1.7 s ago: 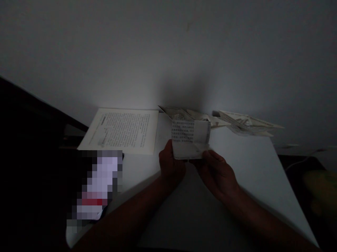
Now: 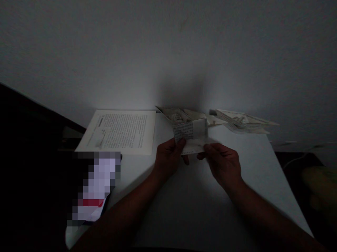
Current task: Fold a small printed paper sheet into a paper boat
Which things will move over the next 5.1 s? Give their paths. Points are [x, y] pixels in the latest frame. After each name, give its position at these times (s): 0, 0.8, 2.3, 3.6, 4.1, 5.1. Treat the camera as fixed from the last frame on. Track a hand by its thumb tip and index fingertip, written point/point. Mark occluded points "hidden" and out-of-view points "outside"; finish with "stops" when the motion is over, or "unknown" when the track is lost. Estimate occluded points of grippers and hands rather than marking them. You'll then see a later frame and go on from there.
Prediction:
small folded printed paper: [191, 137] [188, 142] [188, 154] [190, 158] [189, 154] [189, 151]
left hand: [186, 139]/[190, 149] [169, 131]/[170, 126] [195, 162]/[188, 149] [192, 163]/[195, 152] [197, 170]/[202, 162] [197, 171]/[202, 164]
right hand: [206, 147]/[203, 150] [205, 149]/[204, 152] [203, 153]/[203, 145] [204, 150]/[206, 154] [206, 150]/[206, 153] [187, 137]/[196, 144]

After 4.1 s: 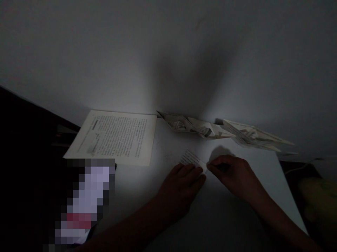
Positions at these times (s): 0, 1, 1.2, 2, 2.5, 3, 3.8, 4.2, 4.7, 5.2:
small folded printed paper: [191, 168] [191, 165] [192, 167] [192, 169] [192, 169] [192, 167] [197, 174] [193, 170] stops
left hand: [199, 189]/[206, 179] [200, 190]/[205, 181] [198, 187]/[204, 178] [210, 201]/[202, 174] [207, 200]/[202, 173] [201, 193]/[200, 181] [197, 194]/[195, 186] [194, 187]/[181, 165] [180, 173]/[176, 165] [175, 167]/[174, 167]
right hand: [210, 165]/[209, 169] [189, 149]/[199, 157] [197, 147]/[200, 155] [200, 187]/[206, 170] [202, 185]/[205, 169] [204, 176]/[208, 165] [199, 186]/[200, 170] [198, 185]/[200, 169] [194, 189]/[200, 168] [195, 188]/[201, 168]

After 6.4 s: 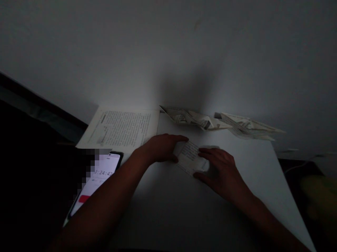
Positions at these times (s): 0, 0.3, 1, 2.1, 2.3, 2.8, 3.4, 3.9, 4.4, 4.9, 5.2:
left hand: [176, 161]/[187, 138] [177, 160]/[190, 137] [178, 159]/[192, 139] [184, 148]/[191, 140] [186, 146]/[190, 141] [188, 139]/[189, 139] [194, 172]/[196, 170] [193, 174]/[196, 169] [192, 172]/[192, 171] [194, 173]/[192, 169] [194, 174]/[192, 169]
right hand: [198, 173]/[198, 155] [197, 173]/[198, 154] [197, 173]/[198, 156] [198, 173]/[199, 158] [198, 173]/[198, 159] [198, 173]/[198, 159] [201, 172]/[196, 160] [200, 155]/[191, 144] [207, 155]/[204, 150] [205, 154]/[205, 155] [201, 148]/[200, 147]

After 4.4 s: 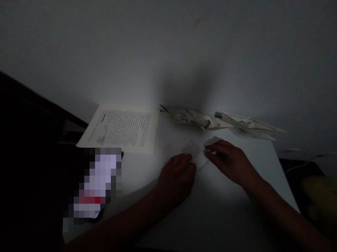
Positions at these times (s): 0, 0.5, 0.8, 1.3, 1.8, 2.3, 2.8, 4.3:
left hand: [192, 171]/[193, 170] [194, 173]/[193, 168] [194, 173]/[192, 168] [194, 172]/[193, 168] [195, 175]/[193, 168] [199, 181]/[194, 168] [198, 189]/[195, 167] [180, 164]/[181, 163]
right hand: [207, 154]/[204, 150] [206, 153]/[205, 154] [201, 147]/[200, 147] [193, 139]/[195, 140] [207, 160]/[207, 161] [201, 169]/[203, 167] [209, 161]/[208, 162] [207, 165]/[205, 161]

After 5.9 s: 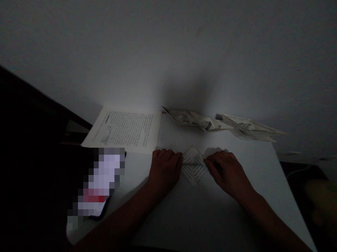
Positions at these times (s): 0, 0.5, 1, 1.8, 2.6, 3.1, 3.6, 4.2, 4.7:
small folded printed paper: [193, 165] [194, 166] [194, 166] [195, 163] [204, 154] [204, 153] [203, 152] [192, 168] [191, 173]
left hand: [182, 158]/[182, 157] [182, 157]/[180, 159] [193, 162]/[187, 151] [194, 164]/[194, 146] [187, 152]/[188, 148] [187, 149]/[186, 151] [187, 149]/[185, 152] [194, 155]/[186, 164] [194, 154]/[181, 164]
right hand: [206, 162]/[207, 166] [205, 162]/[207, 166] [205, 162]/[206, 165] [205, 163]/[207, 155] [223, 162]/[226, 159] [224, 159]/[225, 160] [222, 159]/[224, 159] [209, 165]/[209, 166] [210, 165]/[211, 167]

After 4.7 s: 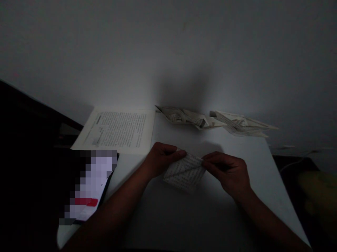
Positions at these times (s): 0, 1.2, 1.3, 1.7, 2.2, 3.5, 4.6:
small folded printed paper: [185, 172] [196, 171] [196, 172] [196, 172] [208, 158] [211, 155] [198, 159]
left hand: [187, 153]/[174, 164] [192, 153]/[187, 166] [192, 153]/[187, 165] [193, 153]/[186, 167] [195, 163]/[190, 148] [196, 159]/[191, 166] [196, 163]/[195, 162]
right hand: [203, 163]/[204, 165] [193, 173]/[193, 168] [193, 173]/[193, 168] [193, 171]/[192, 167] [205, 158]/[202, 155] [210, 157]/[206, 154] [210, 156]/[206, 152]

